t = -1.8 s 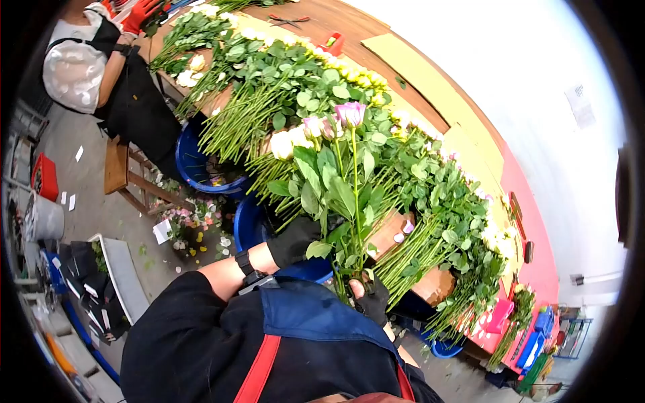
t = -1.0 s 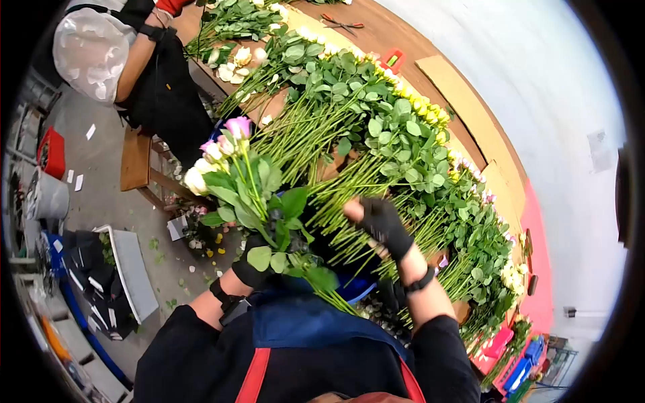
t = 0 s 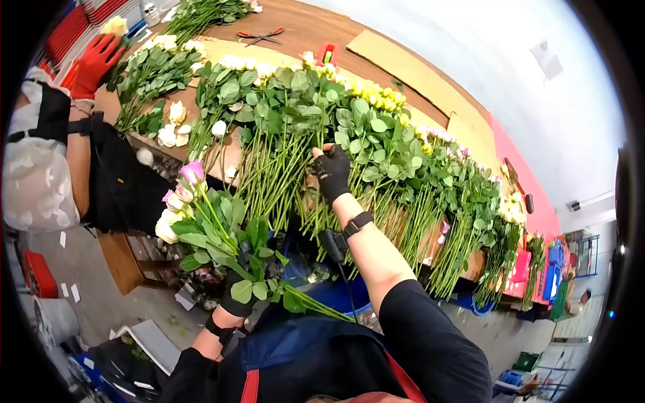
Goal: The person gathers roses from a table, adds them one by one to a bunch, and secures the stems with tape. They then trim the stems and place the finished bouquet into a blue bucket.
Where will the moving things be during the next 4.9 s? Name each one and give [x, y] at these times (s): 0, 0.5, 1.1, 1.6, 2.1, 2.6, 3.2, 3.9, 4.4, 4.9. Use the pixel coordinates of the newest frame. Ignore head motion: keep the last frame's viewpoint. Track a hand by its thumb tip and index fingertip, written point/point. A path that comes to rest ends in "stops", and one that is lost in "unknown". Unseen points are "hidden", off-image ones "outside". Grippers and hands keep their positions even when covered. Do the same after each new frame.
bunch of mixed-color roses: [227, 242] [233, 240] [256, 222] [267, 209] [296, 190] [298, 184] [312, 185] [264, 220] [309, 224] [357, 228]
left hand: [239, 238]/[260, 241] [247, 244]/[267, 249] [268, 228]/[286, 233] [281, 222]/[296, 218] [303, 221]/[315, 209] [316, 219]/[323, 203] [328, 213]/[337, 199] [272, 244]/[282, 234] unknown
right hand: [316, 149]/[322, 151] [350, 162]/[349, 166] [358, 177]/[366, 182] [363, 181]/[370, 184] [364, 221]/[368, 215] [345, 224]/[349, 221] [347, 233]/[350, 229] [388, 194]/[387, 196] [427, 210]/[434, 207] [403, 289]/[406, 278]

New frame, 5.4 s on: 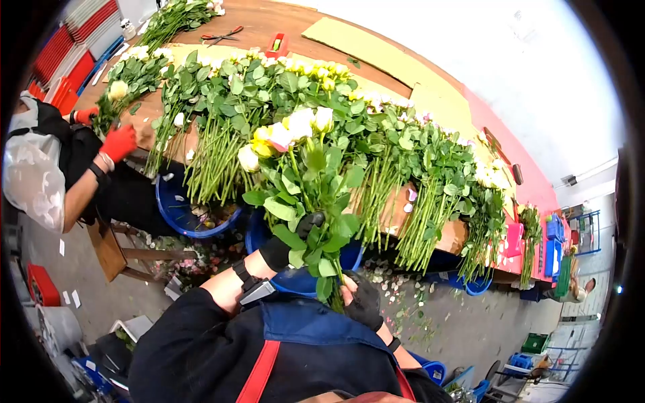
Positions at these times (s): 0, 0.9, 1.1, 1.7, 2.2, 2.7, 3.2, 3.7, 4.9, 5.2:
bunch of mixed-color roses: [307, 199] [494, 304] [510, 309] [521, 273] [522, 262] [536, 264] [529, 264] [540, 265] [542, 271] [551, 273]
left hand: [305, 219]/[323, 212] [474, 329]/[491, 313] [493, 328]/[495, 322] [518, 287]/[516, 286] [519, 268]/[517, 264] [534, 270]/[528, 267] [530, 267]/[528, 263] [530, 266]/[527, 262] [538, 275]/[533, 273] [544, 279]/[542, 275]
right hand: [345, 287]/[345, 273] [459, 342]/[471, 333] [477, 340]/[485, 334] [516, 302]/[518, 294] [519, 250]/[518, 249] [527, 268]/[525, 266] [518, 262]/[517, 261] [542, 264]/[537, 263] [535, 268]/[537, 261] [542, 268]/[544, 264]

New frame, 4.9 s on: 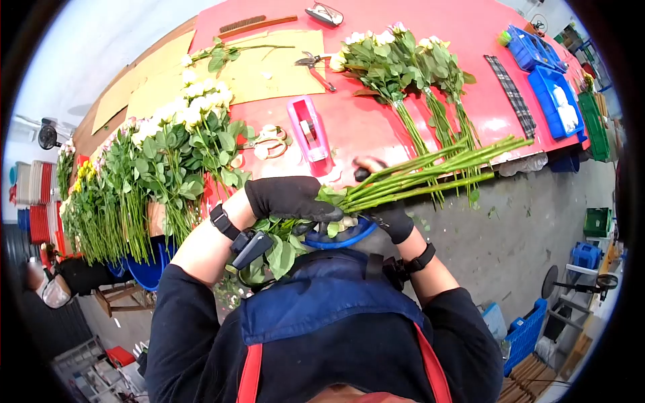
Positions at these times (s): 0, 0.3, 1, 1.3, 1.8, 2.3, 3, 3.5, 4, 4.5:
bunch of mixed-color roses: [328, 207] [327, 221] [322, 232] [318, 203] [307, 186] [417, 82] stops
bunch of mixed-color roses: hidden hidden hidden hidden hidden hidden [211, 152] [188, 151] [149, 250] [133, 289]
left hand: [330, 220]/[326, 212] [343, 238]/[362, 212] [329, 249]/[335, 237] [334, 218]/[327, 199] [345, 203]/[340, 174] [330, 208]/[335, 185] [197, 263]/[194, 254] [154, 270]/[155, 262] [159, 265]/[167, 254] [142, 299]/[143, 288]
right hand: [350, 190]/[357, 163] [336, 195]/[335, 176] [342, 209]/[335, 192] [342, 207]/[337, 194] [410, 213]/[421, 184] [444, 151]/[452, 147] [226, 195]/[236, 183] [207, 199]/[215, 204] [187, 279]/[197, 282] [159, 309]/[165, 306]

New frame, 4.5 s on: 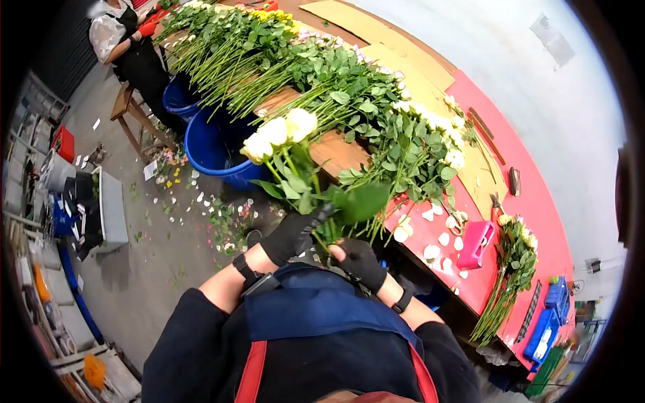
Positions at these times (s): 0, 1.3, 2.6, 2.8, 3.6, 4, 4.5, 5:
bunch of mixed-color roses: [307, 191] [169, 81] [255, 57] [255, 54] [259, 62] [251, 59] [226, 57] [209, 45]
left hand: [322, 219]/[329, 209] [179, 92]/[185, 91] [250, 64]/[256, 69] [255, 57]/[262, 64] [254, 65]/[260, 67] [246, 62]/[255, 67] [232, 63]/[238, 63] [214, 50]/[221, 56]
right hand: [331, 250]/[335, 251] [327, 97]/[332, 105] [275, 84]/[280, 85] [256, 90]/[260, 92] [244, 99]/[250, 99] [234, 92]/[240, 89] [297, 139]/[309, 142] [302, 127]/[308, 132]

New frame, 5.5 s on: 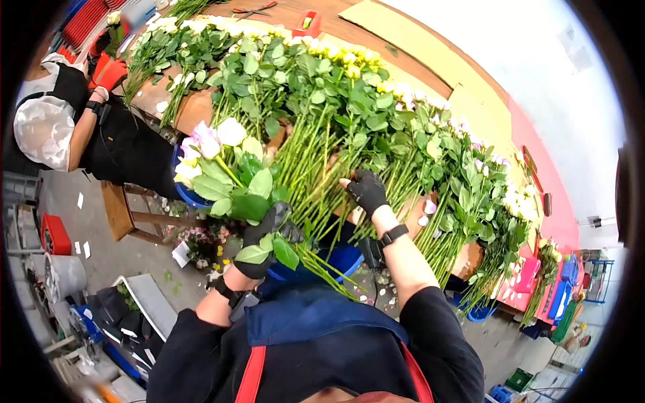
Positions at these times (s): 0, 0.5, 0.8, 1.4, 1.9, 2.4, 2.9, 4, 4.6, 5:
bunch of mixed-color roses: [242, 201] [209, 179] [207, 175] [227, 173] [238, 172] [248, 173] [252, 170] [243, 180] [238, 174] [228, 183]
left hand: [276, 211]/[288, 210] [232, 195]/[248, 197] [231, 190]/[245, 192] [240, 192]/[250, 194] [255, 191]/[264, 193] [262, 194]/[271, 195] [280, 199]/[292, 188] [254, 221]/[266, 196] [255, 229]/[264, 211] [236, 219]/[251, 203]
right hand: [349, 179]/[356, 178] [310, 136]/[323, 140] [339, 143]/[341, 143] [416, 201]/[422, 205] [405, 177]/[406, 188] [410, 171]/[413, 181] [373, 218]/[372, 222] [292, 236]/[292, 228] [278, 243]/[269, 219] [274, 252]/[263, 223]

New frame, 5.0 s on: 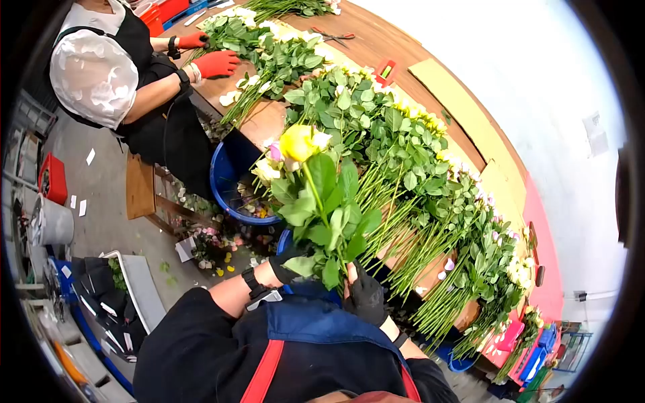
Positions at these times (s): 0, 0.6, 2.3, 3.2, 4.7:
bunch of mixed-color roses: [317, 214] [291, 208] [230, 219] [231, 207] [329, 235]
left hand: [320, 250]/[334, 238] [308, 241]/[318, 233] [251, 241]/[259, 229] [260, 231]/[266, 217] [331, 262]/[342, 253]
right hand: [346, 285]/[351, 260] [318, 270]/[321, 262] [342, 157]/[339, 160] [377, 169]/[378, 171] [366, 282]/[365, 277]

